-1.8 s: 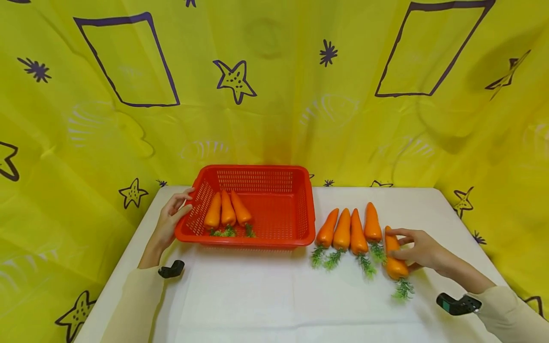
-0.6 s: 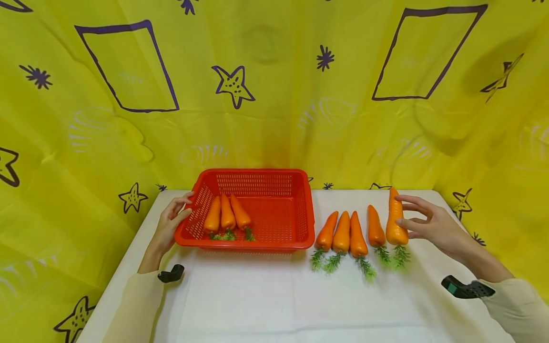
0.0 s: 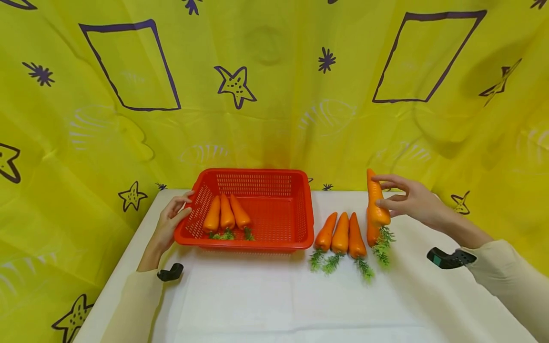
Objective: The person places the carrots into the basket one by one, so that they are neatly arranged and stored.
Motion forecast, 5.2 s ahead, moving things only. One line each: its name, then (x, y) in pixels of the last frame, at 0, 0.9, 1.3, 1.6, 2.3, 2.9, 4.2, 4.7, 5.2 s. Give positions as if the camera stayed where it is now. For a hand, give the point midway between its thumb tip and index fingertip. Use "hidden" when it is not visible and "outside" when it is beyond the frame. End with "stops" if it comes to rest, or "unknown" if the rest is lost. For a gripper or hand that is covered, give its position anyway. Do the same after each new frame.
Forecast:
orange toy carrot with green leaves: (377, 200) (301, 186) (277, 194) (267, 200) (253, 214) stops
right hand: (379, 192) (298, 177) (274, 186) (264, 193) (249, 206) (249, 208) (256, 198) (289, 188) (335, 188)

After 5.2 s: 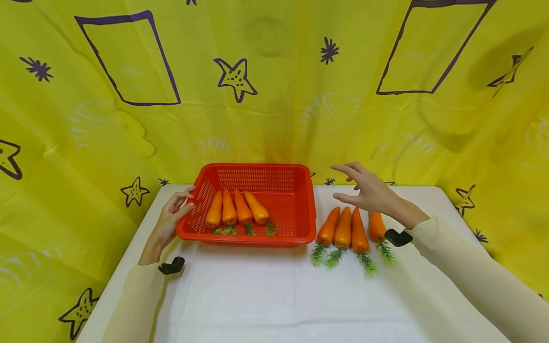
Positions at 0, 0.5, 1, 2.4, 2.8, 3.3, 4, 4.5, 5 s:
orange toy carrot with green leaves: (377, 226) (377, 226) (377, 226) (378, 224) (380, 225) (385, 215) (380, 205) (358, 194) (312, 182)
right hand: (338, 183) (366, 192) (376, 208) (374, 217) (374, 217) (376, 205) (370, 188) (349, 180) (308, 172)

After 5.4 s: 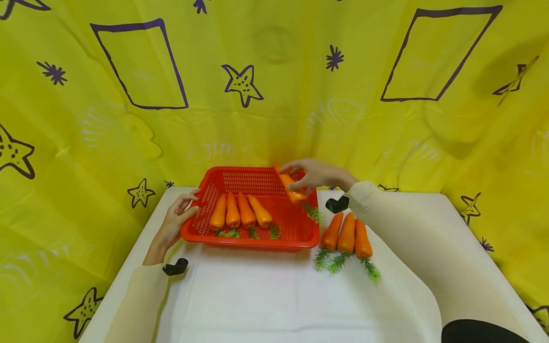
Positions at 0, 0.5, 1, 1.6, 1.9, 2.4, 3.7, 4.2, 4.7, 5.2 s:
orange toy carrot with green leaves: (291, 186) (278, 199) (274, 210) stops
right hand: (288, 181) (274, 194) (269, 203) (268, 205) (268, 205) (268, 206) (275, 195) (304, 194) (343, 196) (360, 203)

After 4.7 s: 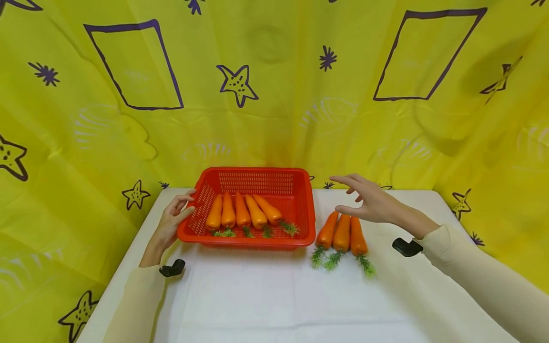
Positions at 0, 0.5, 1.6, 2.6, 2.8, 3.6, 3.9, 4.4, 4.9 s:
orange toy carrot with green leaves: (357, 236) (357, 236) (358, 233) (360, 228) (355, 213) (302, 186) (276, 185) (235, 197) (221, 203)
right hand: (337, 194) (355, 201) (355, 225) (357, 219) (355, 206) (300, 175) (273, 175) (232, 186) (220, 195)

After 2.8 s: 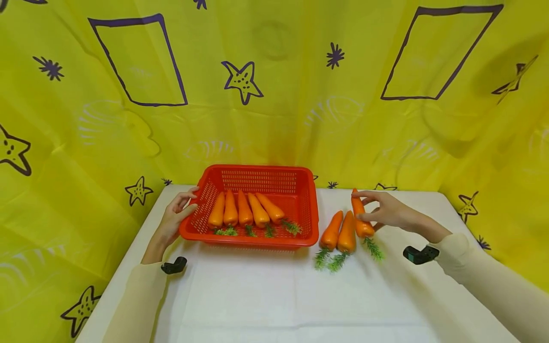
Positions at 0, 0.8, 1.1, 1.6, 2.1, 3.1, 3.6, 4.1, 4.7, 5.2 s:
orange toy carrot with green leaves: (361, 215) (307, 186) (280, 185) (238, 195) (224, 201) stops
right hand: (359, 207) (304, 174) (276, 174) (235, 184) (223, 193) (221, 195) (229, 192) (258, 189) (319, 190) (371, 201)

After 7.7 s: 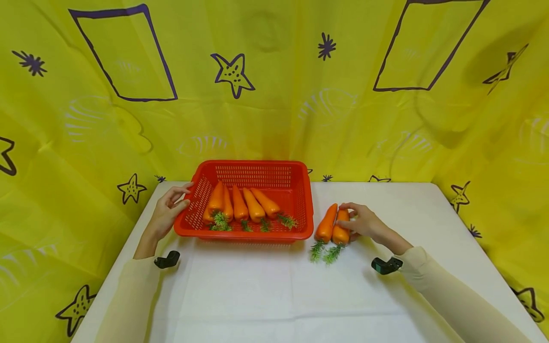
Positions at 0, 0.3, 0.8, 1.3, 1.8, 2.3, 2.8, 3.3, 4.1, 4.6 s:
orange toy carrot with green leaves: (341, 227) (341, 226) (342, 227) (347, 228) (356, 217) (354, 207) (320, 194) (268, 188) (235, 197) (232, 198)
right hand: (342, 217) (342, 217) (342, 217) (347, 216) (356, 209) (355, 198) (320, 185) (267, 179) (232, 189) (231, 191)

